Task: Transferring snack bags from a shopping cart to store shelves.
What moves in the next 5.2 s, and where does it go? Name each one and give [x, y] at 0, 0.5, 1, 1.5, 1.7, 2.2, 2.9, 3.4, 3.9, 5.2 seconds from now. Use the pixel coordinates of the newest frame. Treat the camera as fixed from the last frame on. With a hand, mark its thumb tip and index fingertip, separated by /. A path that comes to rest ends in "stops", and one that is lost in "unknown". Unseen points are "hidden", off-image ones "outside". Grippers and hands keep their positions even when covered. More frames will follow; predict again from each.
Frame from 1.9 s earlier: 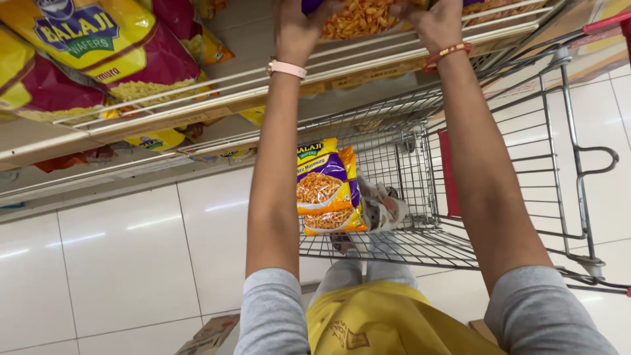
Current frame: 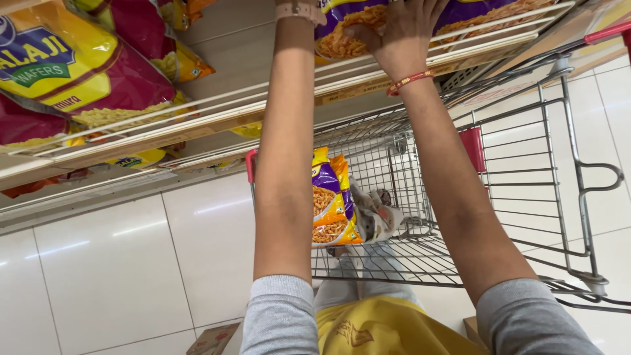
yellow and purple Balaji snack bag: [324, 185] [324, 185] [305, 174] [303, 179] [309, 185] [313, 186] [314, 188] [317, 178] [314, 177] [312, 195]
crumpled grey-white cloth: [378, 217] [378, 217] [378, 217] [365, 195] [334, 178] [330, 158] [327, 143] [347, 180] [366, 211] [344, 210]

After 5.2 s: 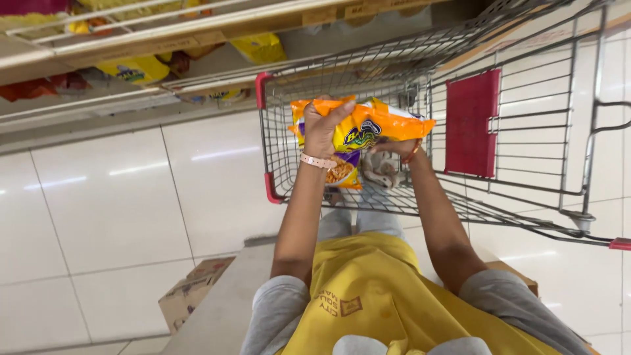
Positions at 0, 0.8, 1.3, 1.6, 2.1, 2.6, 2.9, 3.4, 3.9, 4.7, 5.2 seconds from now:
yellow and purple Balaji snack bag: [361, 128] outside outside outside outside outside outside outside outside outside outside
left hand: [348, 104]/[337, 106] [376, 54]/outside outside outside outside outside outside outside outside outside [362, 2]/outside
right hand: [372, 155]/[375, 112] [409, 30]/outside outside outside outside outside outside outside outside outside outside

